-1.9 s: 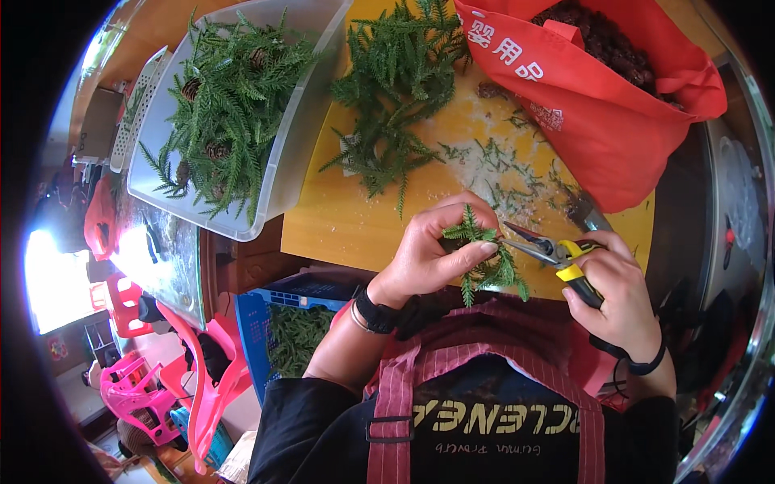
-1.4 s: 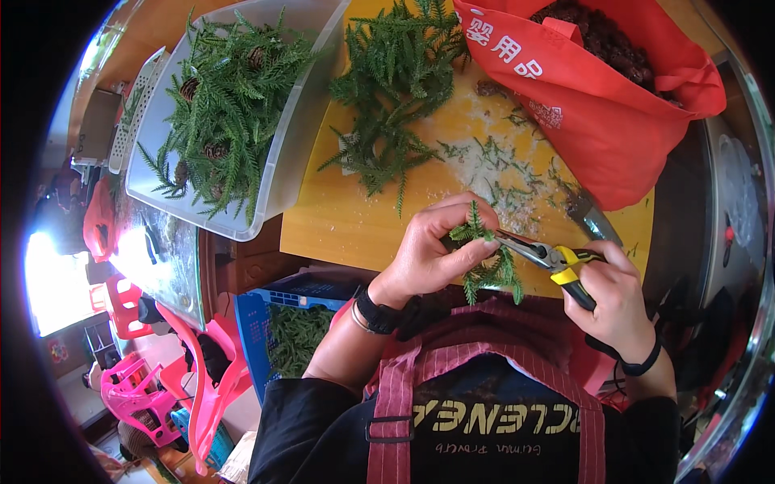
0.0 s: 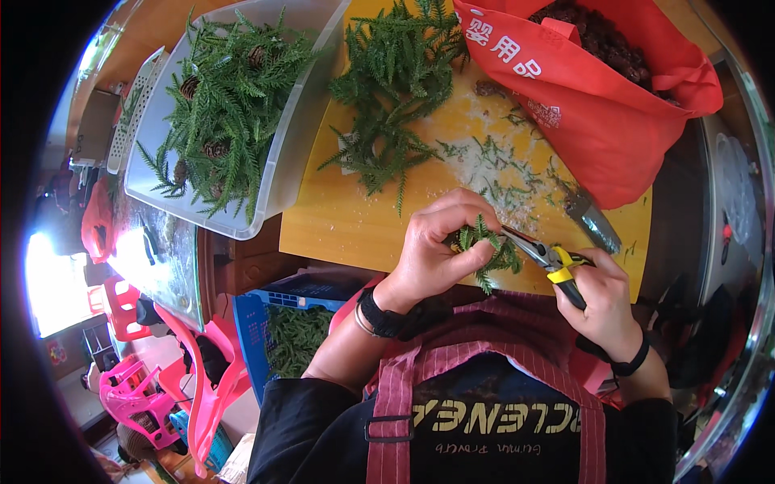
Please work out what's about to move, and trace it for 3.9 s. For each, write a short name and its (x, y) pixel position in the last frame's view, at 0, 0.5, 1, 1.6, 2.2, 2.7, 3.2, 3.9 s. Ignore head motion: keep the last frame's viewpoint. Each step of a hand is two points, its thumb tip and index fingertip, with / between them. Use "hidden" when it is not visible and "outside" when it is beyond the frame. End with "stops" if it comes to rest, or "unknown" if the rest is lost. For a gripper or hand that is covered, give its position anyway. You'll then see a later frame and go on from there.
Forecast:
yellow and black needle-nose pliers: (553, 261) (562, 257) (562, 256) (560, 259) (563, 258) (560, 261) (561, 264) (568, 253)
left hand: (492, 242)/(489, 232) (505, 257)/(500, 228) (505, 257)/(498, 236) (502, 256)/(498, 242) (504, 267)/(501, 244) (505, 267)/(498, 249) unknown
right hand: (560, 289)/(569, 279) (570, 280)/(579, 270) (574, 275)/(586, 271) (571, 278)/(582, 274) (569, 276)/(582, 267) (569, 279)/(579, 271) (569, 277)/(579, 270) (570, 287)/(574, 273)

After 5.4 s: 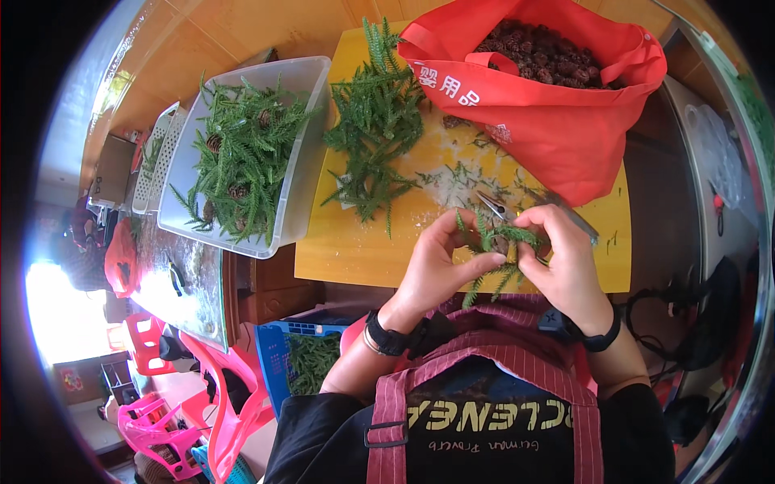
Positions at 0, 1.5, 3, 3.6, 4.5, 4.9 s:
green pine sprig with pine cone: (499, 252) (491, 238) (494, 288) (484, 256) (476, 220) (476, 221)
left hand: (498, 254)/(484, 231) (439, 217)/(453, 198) (471, 302)/(458, 226) (461, 269)/(441, 194) (455, 233)/(440, 170) (454, 237)/(436, 172)
right hand: (524, 247)/(522, 221) (540, 220)/(532, 208) (499, 341)/(518, 239) (495, 311)/(533, 188) (496, 232)/(499, 146) (491, 237)/(512, 139)

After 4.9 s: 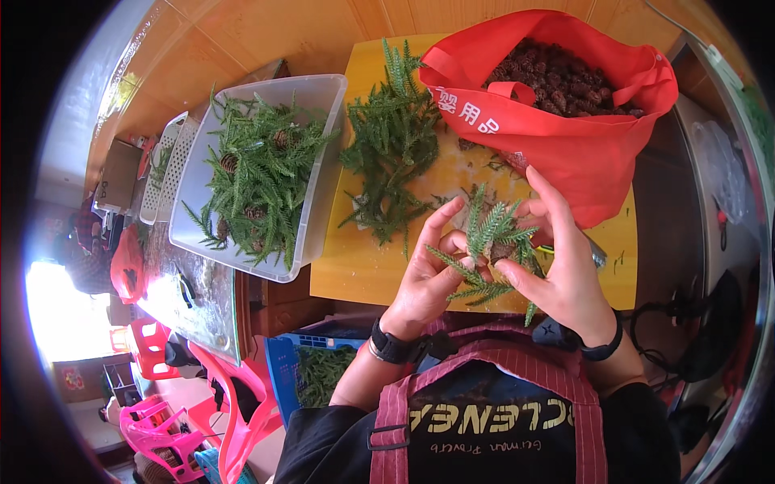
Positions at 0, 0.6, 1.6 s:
green pine sprig with pine cone: (494, 250) (498, 259) (285, 209)
left hand: (472, 264)/(455, 199) (475, 268)/(466, 208) (261, 252)/(227, 202)
right hand: (509, 266)/(532, 173) (505, 269)/(525, 183) (554, 270)/(562, 200)

